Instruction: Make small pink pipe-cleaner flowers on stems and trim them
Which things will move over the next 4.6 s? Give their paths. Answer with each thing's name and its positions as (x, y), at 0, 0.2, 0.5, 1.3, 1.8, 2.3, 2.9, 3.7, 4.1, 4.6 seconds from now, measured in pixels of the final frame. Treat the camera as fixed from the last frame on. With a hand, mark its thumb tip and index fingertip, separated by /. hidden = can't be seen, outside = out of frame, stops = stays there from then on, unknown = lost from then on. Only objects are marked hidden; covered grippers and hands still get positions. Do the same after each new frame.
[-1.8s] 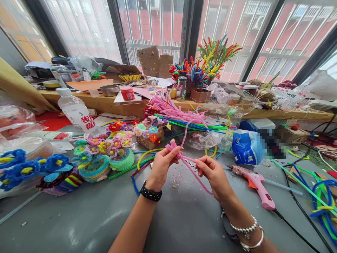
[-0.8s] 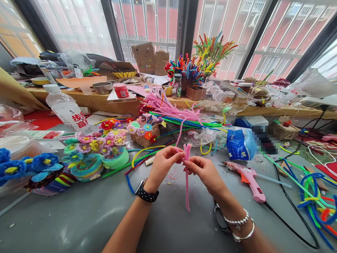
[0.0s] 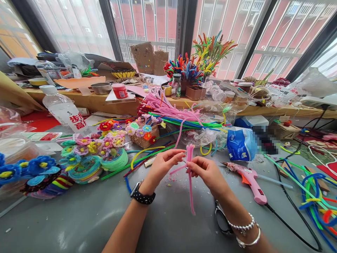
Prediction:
pink pipe-cleaner flower: (189, 163) (184, 165) (183, 165) (188, 162) (186, 163) (187, 165) (187, 165) (187, 165) (184, 159) (185, 164)
left hand: (183, 155)/(186, 153) (186, 159)/(184, 160) (185, 156)/(182, 159) (184, 156)/(180, 160) (180, 150)/(185, 158) (192, 165)/(189, 168) (193, 166)/(187, 160) (192, 168)/(186, 166) (186, 155)/(180, 157) (189, 161)/(183, 164)
right hand: (188, 163)/(188, 168) (182, 169)/(182, 175) (182, 166)/(182, 172) (189, 161)/(187, 164) (185, 165)/(184, 169) (192, 160)/(190, 161) (194, 156)/(193, 156) (193, 164)/(191, 163) (194, 157)/(194, 159) (187, 166)/(183, 171)

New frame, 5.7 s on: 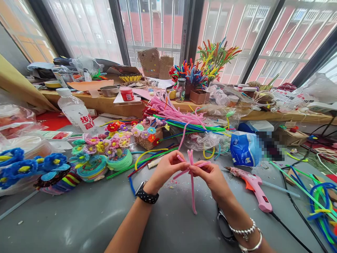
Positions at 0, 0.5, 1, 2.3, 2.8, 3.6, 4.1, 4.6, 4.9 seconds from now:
pink pipe-cleaner flower: (191, 167) (197, 162) (195, 168) (191, 170) (191, 163) (188, 158) (180, 155) (178, 154) (177, 152)
small silver scissors: hidden (189, 167) (189, 167) (189, 167) (189, 167) (189, 167) (189, 167) (189, 165) (196, 167)
left hand: (192, 164)/(184, 164) (191, 161)/(190, 164) (183, 154)/(181, 147) (181, 151)/(186, 153) (189, 158)/(187, 158) (189, 157)/(187, 159) (183, 154)/(181, 154) (182, 154)/(180, 155) (179, 151)/(177, 152)
right hand: (190, 167)/(188, 169) (196, 161)/(195, 160) (194, 167)/(194, 170) (191, 169)/(191, 172) (203, 158)/(200, 158) (205, 158)/(204, 156) (195, 164)/(196, 166) (193, 169)/(192, 167) (195, 169)/(196, 172)

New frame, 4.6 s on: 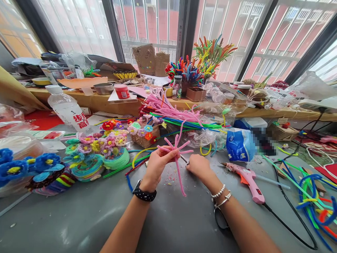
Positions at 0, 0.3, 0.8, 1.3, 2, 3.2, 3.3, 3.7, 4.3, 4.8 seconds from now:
small silver scissors: (186, 162) (193, 163) (200, 160) (196, 168) (195, 164) (191, 166) (191, 166) (191, 167) (190, 171) (192, 167)
left hand: (179, 151)/(177, 152) (176, 149)/(174, 149) (176, 148)/(174, 149) (181, 152)/(178, 153) (179, 151)/(177, 152) (184, 154)/(178, 151) (185, 155)/(180, 152) (183, 154)/(178, 152) (186, 158)/(182, 155) (185, 155)/(181, 153)
right hand: (191, 166)/(190, 164) (192, 166)/(193, 169) (194, 165)/(192, 173) (189, 181)/(190, 185) (190, 173)/(202, 183) (190, 174)/(196, 185) (192, 173)/(196, 185) (188, 172)/(195, 187) (195, 175)/(191, 187) (191, 172)/(196, 187)

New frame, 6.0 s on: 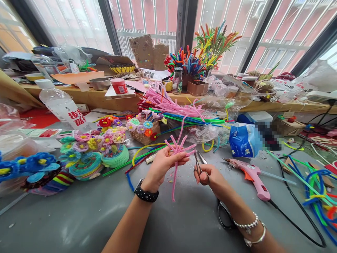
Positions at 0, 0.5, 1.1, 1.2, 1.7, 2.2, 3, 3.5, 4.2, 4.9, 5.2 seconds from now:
pink pipe-cleaner flower: (177, 151) (177, 151) (178, 153) (178, 154) (179, 156) (178, 157) (176, 158) (166, 145) (168, 145) (170, 146) (170, 146)
small silver scissors: (198, 166) (200, 161) (199, 166) (198, 166) (201, 167) (201, 167) (199, 168) (197, 175) (190, 184) stops
left hand: (187, 153)/(184, 152) (186, 152)/(182, 151) (186, 152)/(185, 154) (186, 153)/(185, 155) (189, 156)/(186, 158) (187, 157)/(185, 160) (185, 158)/(181, 161) (167, 141)/(170, 141) (169, 144)/(171, 141) (171, 145)/(173, 141) (172, 145)/(174, 142)
right hand: (202, 175)/(201, 184) (197, 169)/(203, 181) (197, 172)/(198, 180) (196, 173)/(198, 181) (192, 175)/(205, 180) (197, 177)/(205, 183) (193, 174)/(207, 183) (197, 186)/(206, 191) (203, 169)/(203, 171) (198, 166)/(196, 168) (206, 157)/(204, 159)

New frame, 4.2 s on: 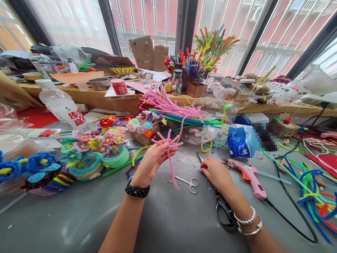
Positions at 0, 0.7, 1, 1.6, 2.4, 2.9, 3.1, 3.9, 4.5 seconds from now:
pink pipe-cleaner flower: (168, 145) (171, 146) (171, 147) (171, 146) (186, 154) (187, 155) stops
left hand: (169, 144)/(172, 141) (172, 145)/(173, 142) (173, 146)/(174, 143) (171, 145)/(174, 146) (187, 153)/(185, 155) (187, 153)/(188, 155) (188, 153)/(188, 156) (189, 154)/(190, 158) (190, 154)/(191, 158)
right hand: (203, 169)/(202, 171) (197, 166)/(196, 168) (205, 157)/(204, 159) (254, 141)/(249, 138) (192, 159)/(192, 160) (197, 155)/(194, 157) (195, 153)/(196, 152) (198, 160)/(190, 152) (196, 161)/(187, 158)

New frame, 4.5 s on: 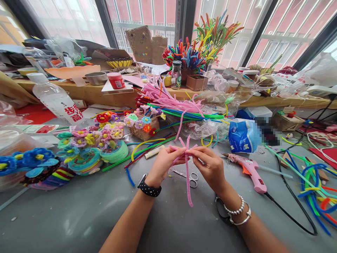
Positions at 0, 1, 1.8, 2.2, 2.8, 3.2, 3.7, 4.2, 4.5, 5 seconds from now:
pink pipe-cleaner flower: (186, 152) (187, 150) (190, 150) (190, 150) (190, 152) (188, 147) (191, 148) (193, 150) (194, 151) (199, 154)
left hand: (188, 148)/(189, 153) (189, 151)/(189, 153) (189, 149)/(191, 148) (190, 150)/(189, 149) (188, 155)/(195, 152) (187, 149)/(188, 147) (192, 151)/(192, 149) (190, 154)/(197, 151) (190, 156)/(200, 153) (193, 162)/(206, 157)
right hand: (194, 156)/(185, 153) (196, 154)/(189, 151) (196, 152)/(192, 148) (195, 152)/(195, 152) (193, 151)/(197, 158) (195, 150)/(192, 154) (195, 153)/(193, 149) (195, 150)/(198, 158) (197, 154)/(204, 159) (200, 156)/(200, 158)

